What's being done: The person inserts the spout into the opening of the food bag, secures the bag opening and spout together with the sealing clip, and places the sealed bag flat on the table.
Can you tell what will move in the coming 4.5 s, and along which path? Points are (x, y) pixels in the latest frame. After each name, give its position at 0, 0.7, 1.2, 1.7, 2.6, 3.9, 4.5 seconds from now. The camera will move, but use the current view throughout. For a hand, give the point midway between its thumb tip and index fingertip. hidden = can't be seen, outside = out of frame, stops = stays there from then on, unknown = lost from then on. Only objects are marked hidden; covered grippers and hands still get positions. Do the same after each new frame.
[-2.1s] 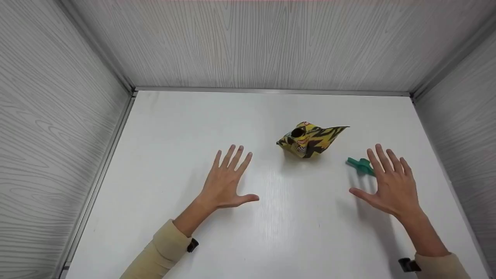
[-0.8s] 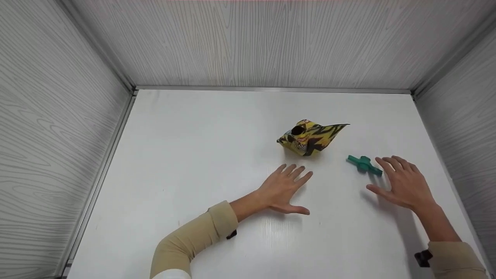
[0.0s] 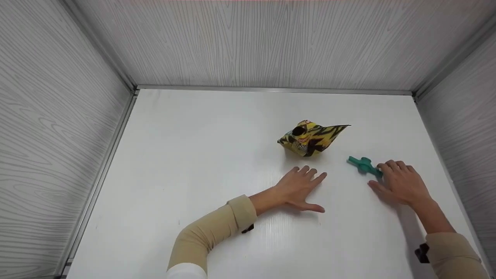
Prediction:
green plastic spout with cap: (364, 165) (364, 165) (362, 167) (359, 172) (347, 180) (333, 183) (324, 183)
green hinged sealing clip: (365, 167) (365, 166) (362, 168) (359, 173) (346, 182) (333, 184) (324, 184)
left hand: (322, 188) (325, 183) (326, 184) (330, 182) (331, 175) (319, 177) (311, 178)
right hand: (371, 172) (371, 169) (371, 171) (368, 174) (355, 181) (342, 183) (332, 182)

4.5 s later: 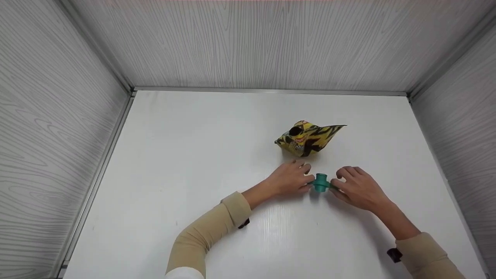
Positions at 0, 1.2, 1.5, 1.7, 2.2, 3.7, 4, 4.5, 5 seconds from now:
green plastic spout with cap: (321, 182) (298, 178) (294, 178) (292, 177) (286, 175) (280, 175) stops
green hinged sealing clip: (321, 184) (299, 180) (295, 179) (293, 179) (288, 177) (282, 177) stops
left hand: (308, 178) (285, 174) (281, 173) (279, 173) (273, 171) (266, 169) (267, 169) (265, 170) (269, 173)
right hand: (329, 182) (307, 177) (305, 177) (303, 176) (297, 174) (290, 173) (288, 172) (287, 174) (286, 176)

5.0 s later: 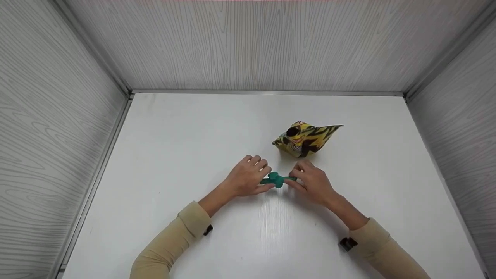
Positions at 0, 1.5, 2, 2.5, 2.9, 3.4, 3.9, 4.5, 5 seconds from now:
green hinged sealing clip: (279, 180) (278, 182) (278, 182) (277, 184) (278, 183) (277, 182) (277, 183) (273, 188) (269, 191)
right hand: (284, 177) (281, 179) (283, 178) (285, 179) (285, 178) (286, 177) (286, 178) (284, 183) (282, 189)

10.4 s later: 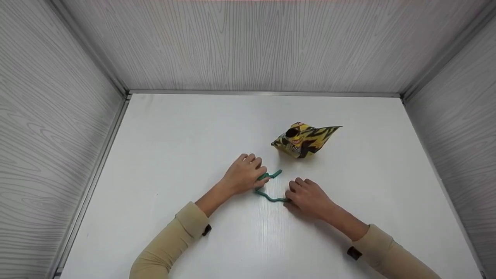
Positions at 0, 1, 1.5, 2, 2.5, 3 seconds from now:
right hand: (285, 196) (292, 180) (297, 166) (300, 155) (302, 143) (306, 133)

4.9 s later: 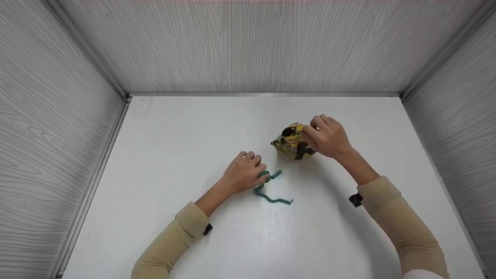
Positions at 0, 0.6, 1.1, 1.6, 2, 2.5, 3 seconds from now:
green plastic spout with cap: (265, 176) (264, 168) (267, 159) (268, 152) (270, 146) (274, 134) (278, 127)
left hand: (261, 168) (261, 160) (263, 151) (264, 144) (265, 136) (270, 126) (273, 121)

